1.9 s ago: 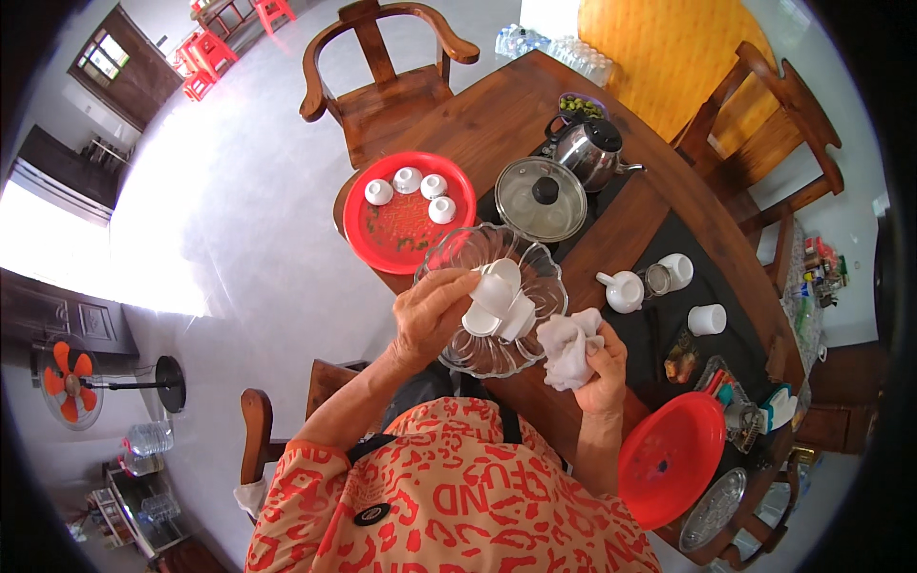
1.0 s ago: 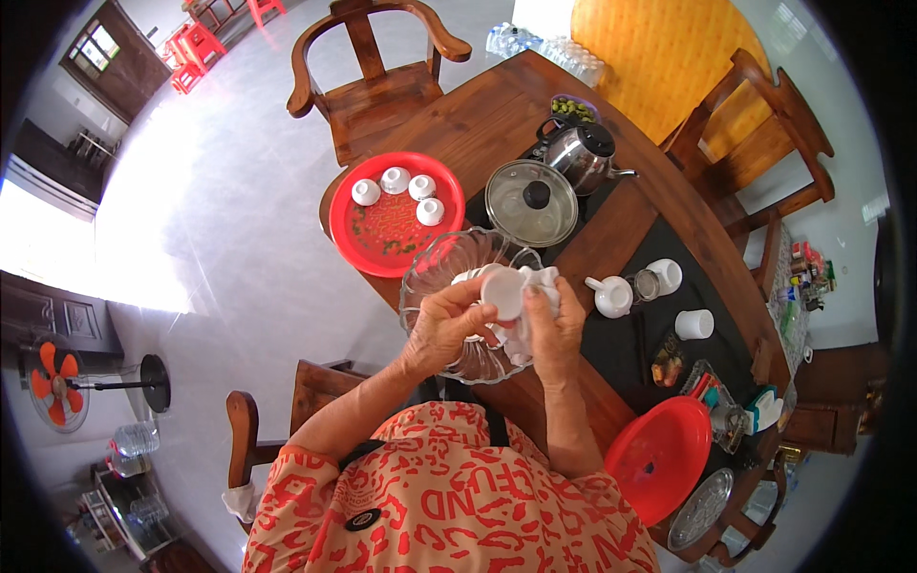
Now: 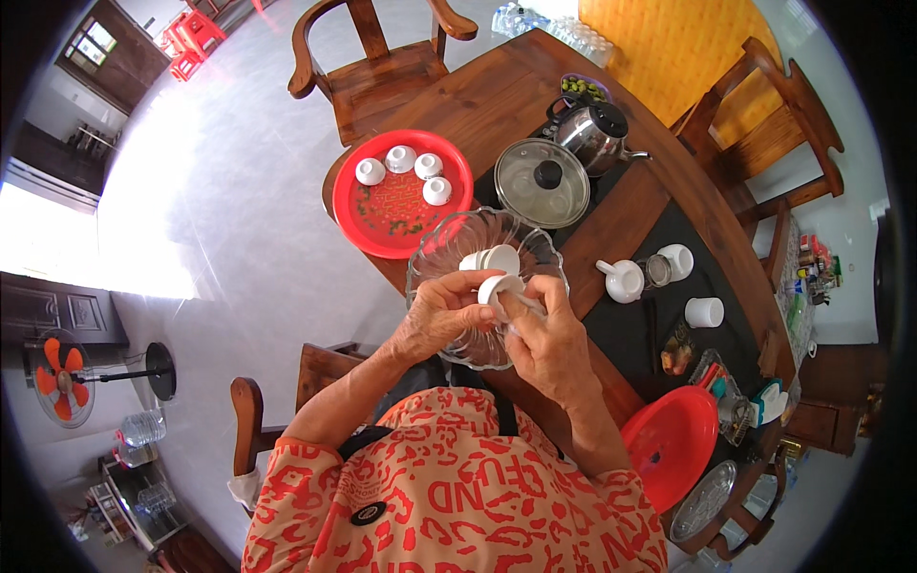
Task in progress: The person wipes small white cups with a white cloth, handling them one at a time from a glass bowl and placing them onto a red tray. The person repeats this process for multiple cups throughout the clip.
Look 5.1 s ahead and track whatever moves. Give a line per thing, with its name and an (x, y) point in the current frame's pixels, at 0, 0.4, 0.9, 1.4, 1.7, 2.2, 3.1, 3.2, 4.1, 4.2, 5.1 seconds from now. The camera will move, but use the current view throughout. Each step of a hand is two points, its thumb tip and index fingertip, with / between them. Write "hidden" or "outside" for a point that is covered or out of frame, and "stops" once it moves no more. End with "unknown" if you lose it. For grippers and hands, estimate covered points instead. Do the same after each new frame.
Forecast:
white cloth: (524, 307) (528, 311) (522, 298) (523, 299) (516, 300) (513, 297) (510, 327) (519, 327) (501, 324) (507, 314) (527, 310)
left hand: (495, 315)/(502, 276) (505, 321)/(506, 271) (492, 317)/(499, 287) (499, 316)/(506, 285) (492, 313)/(501, 283) (484, 310)/(495, 276) (486, 327)/(496, 293) (480, 321)/(492, 288) (500, 322)/(502, 281) (501, 327)/(504, 284) (508, 337)/(506, 291)
right hand: (511, 325)/(506, 291) (505, 310)/(516, 291) (501, 293)/(523, 276) (502, 298)/(523, 281) (499, 303)/(510, 282) (506, 303)/(512, 281) (507, 330)/(501, 313) (526, 326)/(524, 309) (502, 333)/(515, 317) (507, 322)/(520, 306) (522, 303)/(523, 289)

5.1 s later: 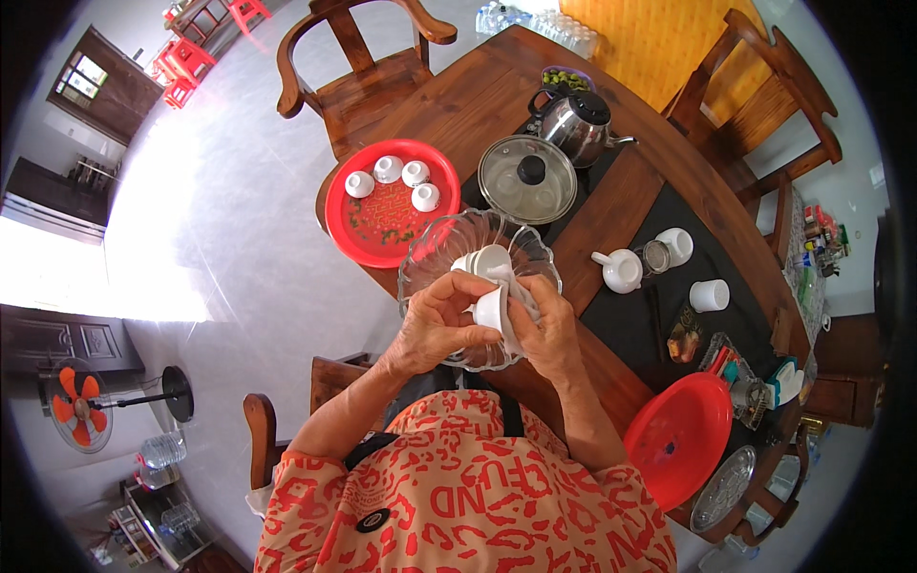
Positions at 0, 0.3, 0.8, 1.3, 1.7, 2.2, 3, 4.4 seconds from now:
white cloth: (516, 308) (519, 308) (491, 286) (511, 282) (500, 290) (502, 278) (486, 282) (490, 276)
small white cup: (490, 309) (497, 314) (479, 280) (493, 294) (482, 286) (484, 284) (467, 289) (472, 260)
left hand: (496, 336)/(491, 291) (501, 337)/(504, 306) (469, 276)/(479, 278) (494, 301)/(500, 300) (492, 301)/(495, 298) (482, 293)/(486, 290) (477, 294)/(483, 290) (461, 268)/(477, 258)
right hand: (510, 301)/(511, 287) (509, 301)/(505, 297) (497, 288)/(502, 266) (511, 283)/(510, 264) (491, 298)/(498, 277) (506, 278)/(507, 254) (483, 292)/(481, 276) (493, 276)/(493, 254)

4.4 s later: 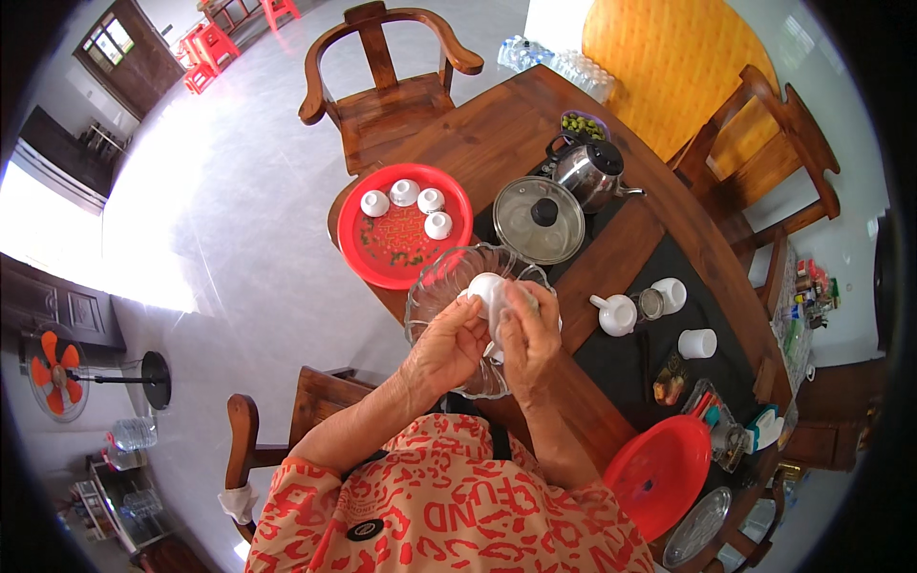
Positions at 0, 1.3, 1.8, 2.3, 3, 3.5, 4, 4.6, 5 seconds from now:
white cloth: (500, 309) (508, 323) (540, 316) (497, 337) (485, 337) (486, 331) (481, 347) (480, 337) (488, 354)
small white cup: (483, 292) (485, 304) (476, 325) (476, 326) (469, 327) (466, 328) (470, 333) (471, 330) (471, 323)
left hand: (472, 298)/(487, 290) (464, 296)/(478, 284) (465, 308)/(491, 309) (466, 308)/(489, 307) (460, 303)/(487, 315) (452, 301)/(489, 309) (462, 314)/(477, 330) (462, 313)/(481, 325) (455, 303)/(479, 315)
right hand: (502, 309)/(506, 289) (509, 310)/(504, 303) (564, 292)/(561, 273) (484, 356)/(482, 324) (479, 367)/(467, 328) (477, 345)/(489, 314) (475, 369)/(468, 330) (480, 350)/(479, 316) (488, 364)/(485, 327)

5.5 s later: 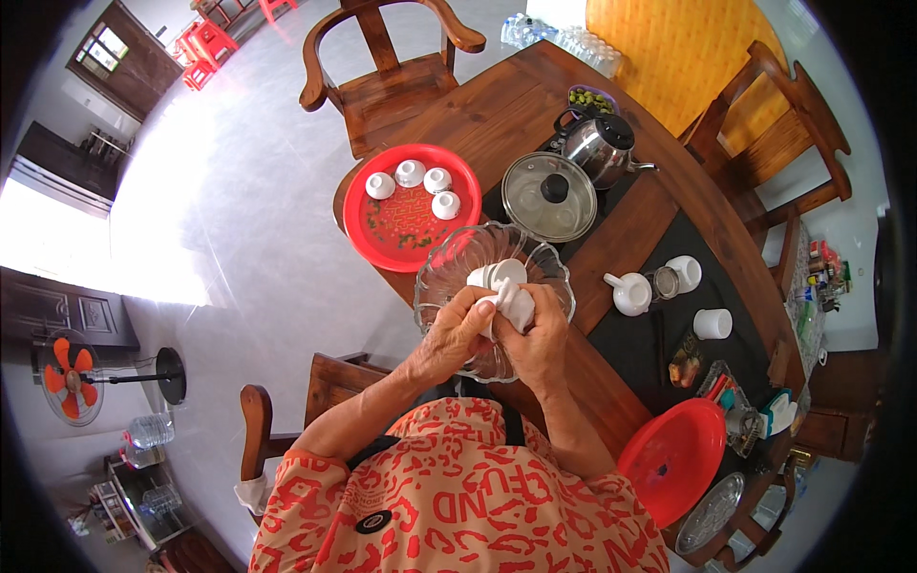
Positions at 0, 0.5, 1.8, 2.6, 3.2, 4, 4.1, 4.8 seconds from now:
white cloth: (513, 305) (510, 310) (492, 330) (496, 341) (484, 332) (464, 319) (462, 313) (458, 303)
small white cup: (487, 312) (485, 313) (468, 298) (473, 296) (446, 284) (373, 216) stops
left hand: (485, 301)/(500, 303) (492, 313)/(500, 302) (456, 305)/(475, 276) (484, 314)/(481, 276) (455, 299)/(442, 267) (388, 226)/(362, 209) stops
right hand: (496, 314)/(514, 288) (494, 313)/(519, 287) (496, 348)/(495, 308) (499, 335)/(484, 315) (480, 349)/(481, 324) (470, 345)/(464, 316) (465, 341)/(463, 310) (460, 332)/(456, 297)

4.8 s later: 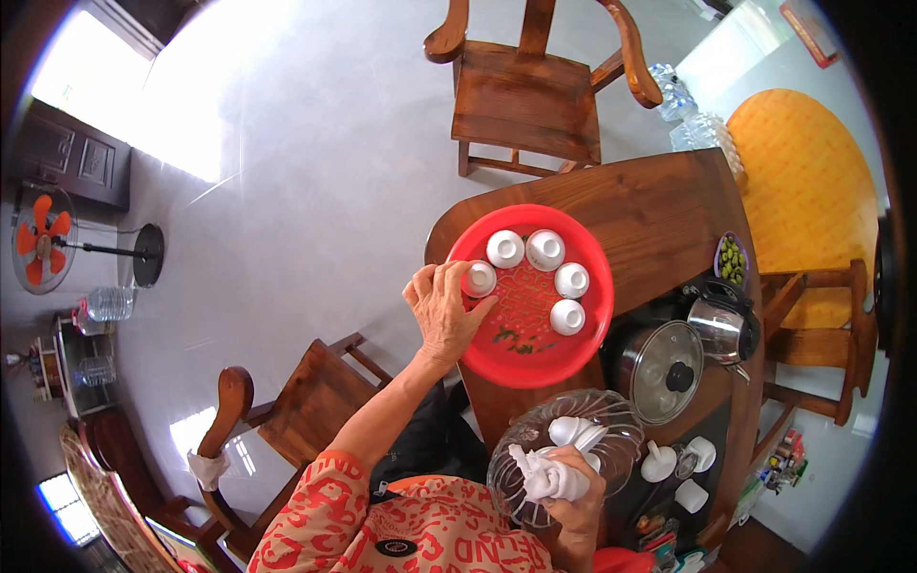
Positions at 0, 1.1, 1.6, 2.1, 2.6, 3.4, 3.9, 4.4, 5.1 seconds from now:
white cloth: (550, 477) (614, 517) (601, 514) (571, 506) (577, 512) (577, 512) (577, 512) (577, 512) (574, 525)
small white cup: hidden (538, 444) (536, 446) (562, 448) (608, 480) (631, 513) (609, 496) (566, 458) (570, 475)
left hand: (492, 300)/(470, 266) (531, 438)/(527, 426) (529, 435)/(525, 427) (558, 441)/(548, 437) (558, 477)/(554, 465) (522, 464)/(523, 465) (560, 486)/(574, 454) (563, 463)/(568, 449) (571, 481)/(585, 473)
right hand: (536, 500)/(548, 464) (611, 527)/(623, 496) (589, 517)/(602, 498) (566, 503)/(599, 490) (620, 492)/(616, 463) (606, 536)/(653, 493) (622, 510)/(623, 479) (582, 507)/(622, 486) (561, 523)/(595, 518)

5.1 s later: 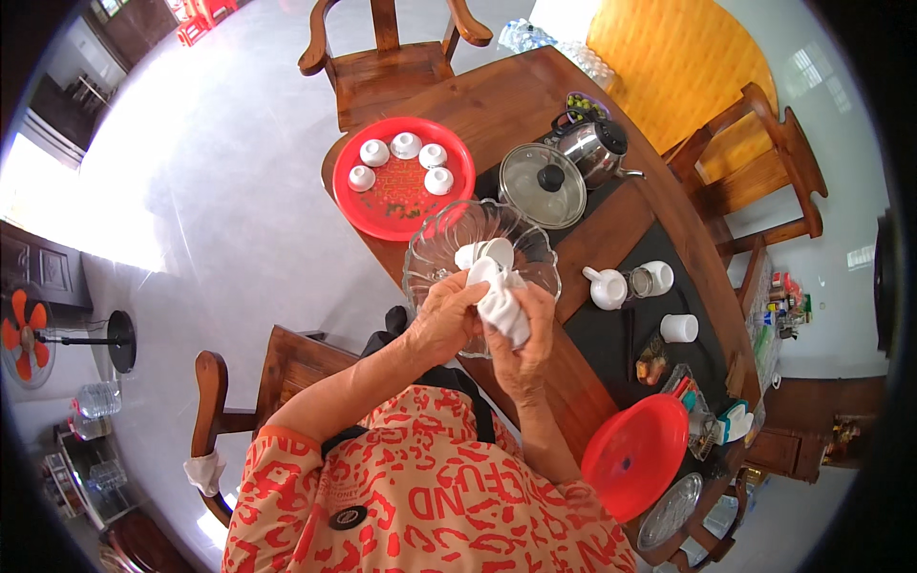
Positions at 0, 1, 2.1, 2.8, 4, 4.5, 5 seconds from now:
white cloth: (500, 304) (537, 263) (532, 283) (525, 280) (532, 280) (514, 272) (512, 279)
small white cup: (483, 276) (508, 287) (496, 274) (495, 273) (507, 279) (487, 269) (484, 272)
left hand: (485, 278)/(500, 272) (511, 284)/(523, 280) (503, 265)/(493, 266) (493, 269)/(489, 263) (518, 285)/(517, 255) (494, 263)/(502, 253) (499, 266)/(500, 258)
right hand: (494, 317)/(517, 288) (536, 260)/(534, 241) (522, 284)/(531, 263) (516, 283)/(528, 263) (524, 273)/(530, 265) (502, 276)/(516, 251) (499, 285)/(509, 256)

